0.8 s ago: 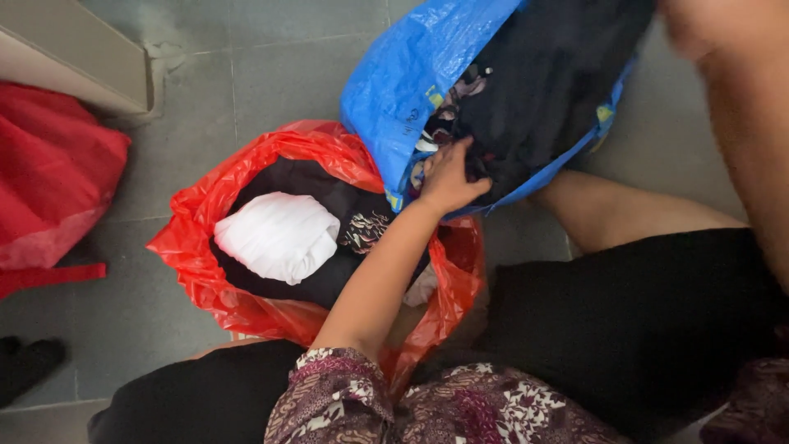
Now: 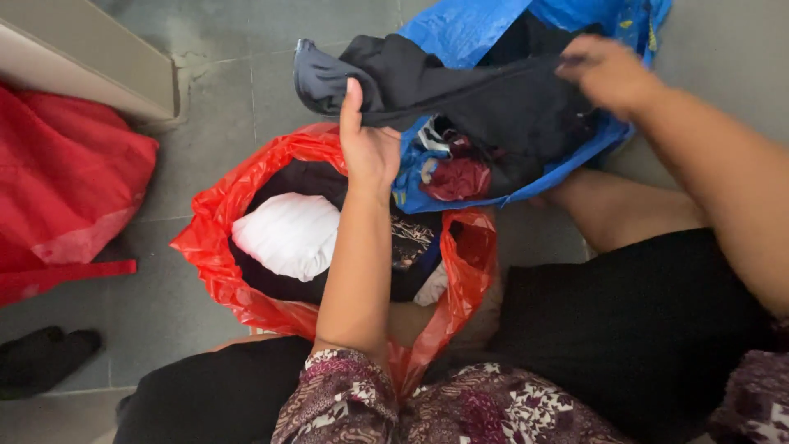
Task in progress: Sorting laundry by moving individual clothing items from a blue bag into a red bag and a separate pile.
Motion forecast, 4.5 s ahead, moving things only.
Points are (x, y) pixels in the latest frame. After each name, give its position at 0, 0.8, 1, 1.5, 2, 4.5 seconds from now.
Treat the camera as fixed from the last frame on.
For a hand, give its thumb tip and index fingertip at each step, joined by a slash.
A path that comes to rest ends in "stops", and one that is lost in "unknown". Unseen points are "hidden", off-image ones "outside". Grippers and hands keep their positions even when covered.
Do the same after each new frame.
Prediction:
dark gray garment: (493, 101) (551, 86) (520, 114) (477, 120) (497, 94) (515, 86)
left hand: (352, 88)/(379, 66) (470, 144)/(464, 124) (525, 162)/(487, 83) (368, 93)/(379, 72) (360, 104)/(358, 65) (439, 106)/(396, 49)
right hand: (567, 71)/(564, 61) (621, 24)/(612, 7) (540, 74)/(526, 60) (547, 89)/(552, 71) outside outside

